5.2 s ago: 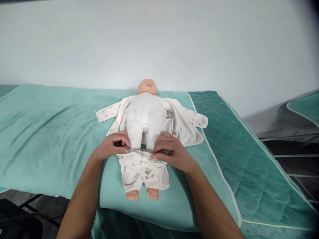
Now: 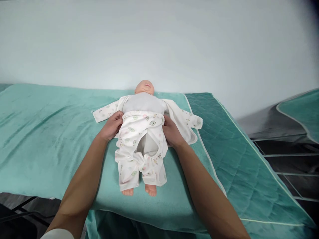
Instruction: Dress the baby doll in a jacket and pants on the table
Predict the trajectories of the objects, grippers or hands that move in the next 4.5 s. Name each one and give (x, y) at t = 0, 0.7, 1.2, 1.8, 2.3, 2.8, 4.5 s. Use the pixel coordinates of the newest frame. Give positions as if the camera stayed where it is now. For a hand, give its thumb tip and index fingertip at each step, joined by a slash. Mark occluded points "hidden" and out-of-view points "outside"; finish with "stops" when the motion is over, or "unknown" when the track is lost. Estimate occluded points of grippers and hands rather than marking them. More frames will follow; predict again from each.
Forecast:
left hand: (126, 122)/(123, 120) (130, 120)/(124, 118) (125, 116)/(124, 114) (133, 122)/(129, 122) (131, 109)/(127, 113) (130, 102)/(125, 107) (126, 123)/(128, 117)

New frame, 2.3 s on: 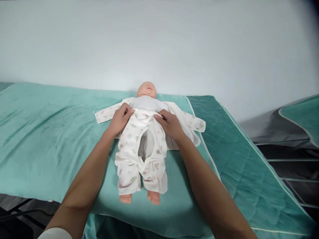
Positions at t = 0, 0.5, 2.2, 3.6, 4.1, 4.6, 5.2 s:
left hand: (134, 110)/(130, 114) (132, 104)/(128, 109) (128, 124)/(130, 118) (137, 118)/(138, 116) (136, 113)/(137, 112) (136, 111)/(137, 113) (131, 111)/(134, 113)
right hand: (154, 115)/(159, 120) (159, 105)/(163, 112) unknown

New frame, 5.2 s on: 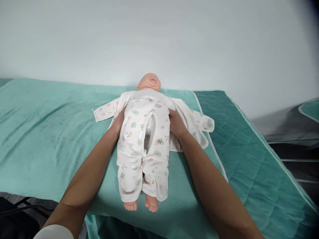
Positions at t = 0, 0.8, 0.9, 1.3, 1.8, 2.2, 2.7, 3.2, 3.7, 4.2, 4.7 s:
left hand: (132, 109)/(135, 111) (127, 106)/(128, 107) (127, 104)/(128, 106) (136, 100)/(139, 99) (145, 104)/(142, 104) (144, 94)/(139, 96) (136, 100)/(141, 98) (128, 116)/(133, 109) (118, 141)/(121, 141) (117, 146)/(120, 140) (119, 148)/(126, 144)
right hand: (161, 116)/(158, 117) (165, 113)/(161, 112) (165, 113)/(161, 112) (167, 105)/(167, 106) (150, 107)/(154, 106) (151, 94)/(156, 99) (160, 101)/(155, 99) (163, 126)/(161, 113) (158, 181)/(157, 178) (137, 187)/(131, 188) (144, 217)/(137, 213)

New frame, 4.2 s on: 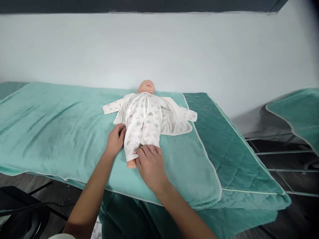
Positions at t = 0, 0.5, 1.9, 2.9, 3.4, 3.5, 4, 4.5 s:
white patterned baby pants: (143, 128) (143, 131) (143, 131) (143, 133) stops
white patterned baby jacket: (169, 115) (169, 115) (169, 115) (169, 115) (168, 116) (168, 117) (167, 116) (154, 112)
left hand: (124, 129)/(126, 126) (125, 134)/(130, 131) (131, 131)/(136, 126) (122, 134)/(126, 137) (123, 126)/(120, 118) (121, 123)/(117, 116) (114, 115)/(115, 116) (115, 113)/(117, 118)
right hand: (140, 155)/(136, 156) (146, 168)/(142, 163) (155, 134)/(151, 131) (157, 137)/(155, 140) (176, 127)/(175, 125) (180, 124)/(183, 121) (179, 115)/(182, 119) (161, 108)/(161, 112)

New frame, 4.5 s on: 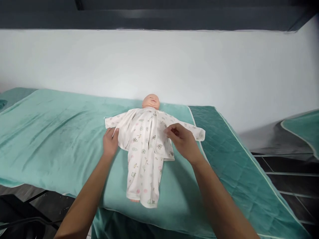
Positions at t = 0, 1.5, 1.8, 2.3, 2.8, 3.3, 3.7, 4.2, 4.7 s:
white patterned baby jacket: (159, 131) (151, 133) stops
left hand: (118, 129)/(120, 133) (152, 106)/(151, 109) (152, 107)/(151, 110) (153, 107)/(152, 107) (151, 110)/(153, 108) (150, 110)/(155, 108) (150, 110)/(154, 110) (148, 111)/(152, 110) (150, 119)/(151, 118)
right hand: (166, 130)/(167, 133) (156, 107)/(152, 109) (154, 108)/(152, 109) (152, 111)/(152, 110) (153, 113)/(154, 110) (157, 111)/(155, 115) (157, 112)/(154, 115) (156, 113)/(153, 111) (155, 121)/(156, 123)

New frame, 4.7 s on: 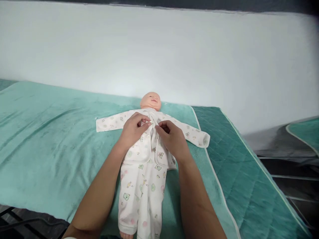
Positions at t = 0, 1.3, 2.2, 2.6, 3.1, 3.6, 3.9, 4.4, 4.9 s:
left hand: (149, 123)/(150, 122) (152, 123)/(151, 122) (145, 125)/(150, 126) (152, 136)/(150, 138) (152, 137)/(147, 139) (152, 136)/(148, 138) (153, 137)/(148, 138) (152, 137)/(150, 135) (149, 141)/(149, 136)
right hand: (156, 126)/(157, 129) (151, 128)/(152, 124) (152, 138)/(160, 142) (157, 139)/(164, 147) (153, 133)/(155, 141) (152, 133)/(152, 142) (154, 132)/(153, 137) (151, 133)/(151, 138) (152, 135)/(152, 135)

